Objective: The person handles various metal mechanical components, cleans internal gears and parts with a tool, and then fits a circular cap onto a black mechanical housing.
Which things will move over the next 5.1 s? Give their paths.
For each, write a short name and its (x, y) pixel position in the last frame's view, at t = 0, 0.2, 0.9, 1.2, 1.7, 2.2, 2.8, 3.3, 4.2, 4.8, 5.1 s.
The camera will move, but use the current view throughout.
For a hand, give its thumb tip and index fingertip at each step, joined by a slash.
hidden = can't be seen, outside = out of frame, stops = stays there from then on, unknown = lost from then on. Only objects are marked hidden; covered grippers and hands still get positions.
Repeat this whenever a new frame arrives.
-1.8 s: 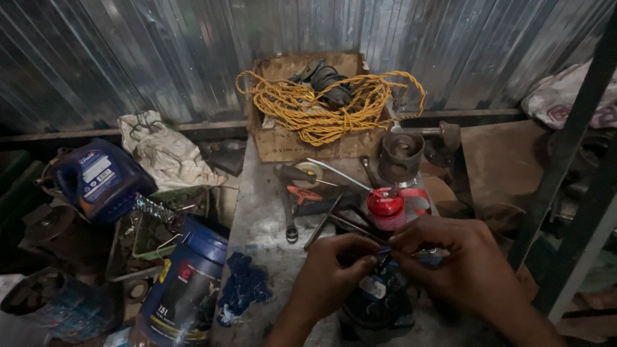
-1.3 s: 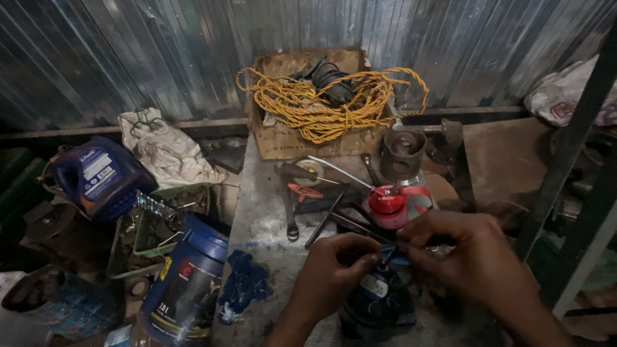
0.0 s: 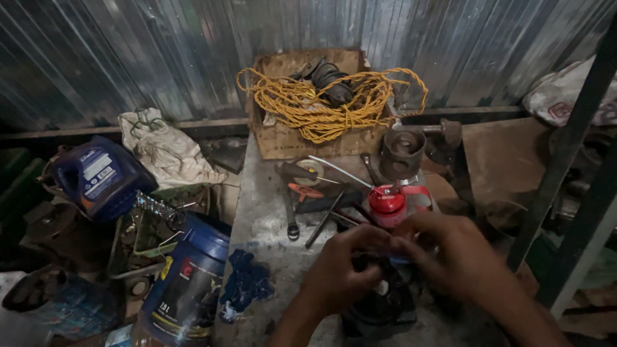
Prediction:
left hand: (383, 268)/(384, 241) (372, 270)/(366, 242) (371, 267)/(370, 240) (370, 267)/(369, 237) (369, 267)/(361, 239) (366, 265)/(361, 238) (381, 337)/(355, 239) (407, 317)/(357, 251) (393, 326)/(367, 254) stops
right hand: (398, 240)/(400, 229) (392, 268)/(385, 253) (391, 270)/(384, 251) (386, 266)/(395, 253) (385, 277)/(386, 255) (378, 268)/(388, 263) (383, 273)/(384, 253) (383, 270)/(383, 257) (381, 281)/(378, 256) (382, 272)/(386, 265) (381, 274)/(377, 257)

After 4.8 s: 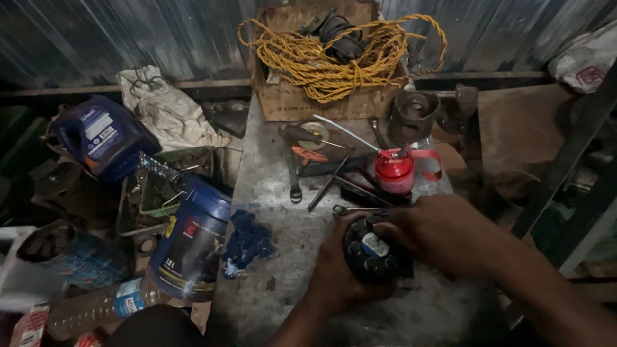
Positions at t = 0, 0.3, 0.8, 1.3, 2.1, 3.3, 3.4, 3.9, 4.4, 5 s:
right hand: (386, 234)/(390, 227) (385, 235)/(381, 219) (386, 232)/(389, 229) (385, 233)/(402, 234) (388, 234)/(402, 231) (383, 233)/(383, 219) (385, 231)/(387, 222) (386, 233)/(402, 235) (387, 234)/(394, 225) (384, 231)/(385, 223)

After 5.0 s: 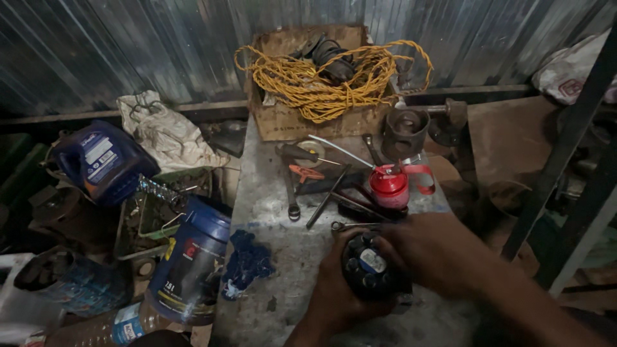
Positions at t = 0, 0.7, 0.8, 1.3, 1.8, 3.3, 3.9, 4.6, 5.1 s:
right hand: (380, 246)/(381, 238) (380, 246)/(382, 232) (381, 247)/(379, 235) (382, 244)/(388, 244) (384, 254)/(394, 245) (370, 246)/(366, 235) (373, 247)/(360, 226) (373, 246)/(369, 237) (370, 244)/(378, 240)

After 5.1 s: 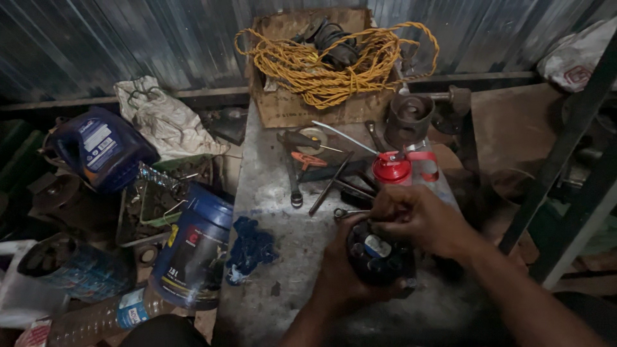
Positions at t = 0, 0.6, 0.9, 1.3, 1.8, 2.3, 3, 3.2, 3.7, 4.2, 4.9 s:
right hand: (374, 231)/(382, 226) (379, 229)/(363, 222) (381, 232)/(374, 222) (390, 239)/(365, 219) (371, 232)/(370, 219) (365, 229)/(368, 220) (370, 234)/(368, 215) (366, 229)/(376, 224) (370, 232)/(372, 212) (369, 235)/(367, 216) (368, 235)/(361, 205)

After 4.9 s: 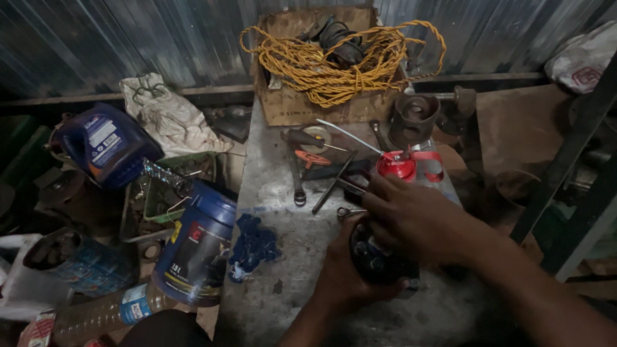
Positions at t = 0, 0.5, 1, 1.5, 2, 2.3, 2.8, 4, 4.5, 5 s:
left hand: (404, 283)/(373, 213) (404, 285)/(373, 214) (403, 285)/(373, 213) (403, 283)/(372, 214) (402, 285)/(372, 214) (400, 283)/(373, 215) (403, 285)/(372, 214) (371, 231)/(362, 217) (372, 226)/(358, 196) (361, 232)/(368, 212)
right hand: (371, 232)/(364, 202) (370, 228)/(370, 210) (371, 229)/(371, 211) (371, 229)/(376, 215) (376, 231)/(368, 207) (375, 231)/(371, 211) (378, 234)/(368, 210) (389, 222)/(382, 200) (384, 211)/(385, 197) (388, 212)/(382, 204)

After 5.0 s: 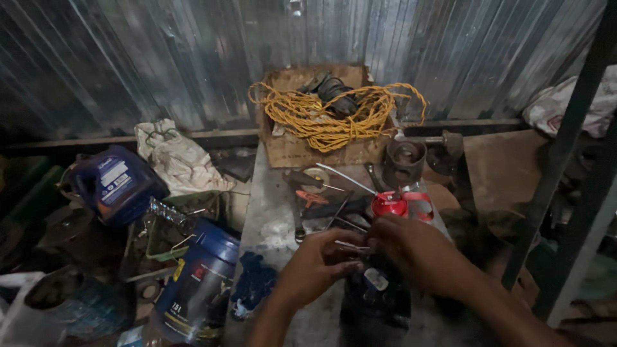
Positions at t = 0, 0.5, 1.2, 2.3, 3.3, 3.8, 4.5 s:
right hand: (381, 247)/(375, 240) (388, 287)/(382, 276) (398, 309)/(389, 288) (391, 311)/(391, 289) (386, 314)/(386, 296) (393, 291)/(381, 264) (407, 273)/(383, 251)

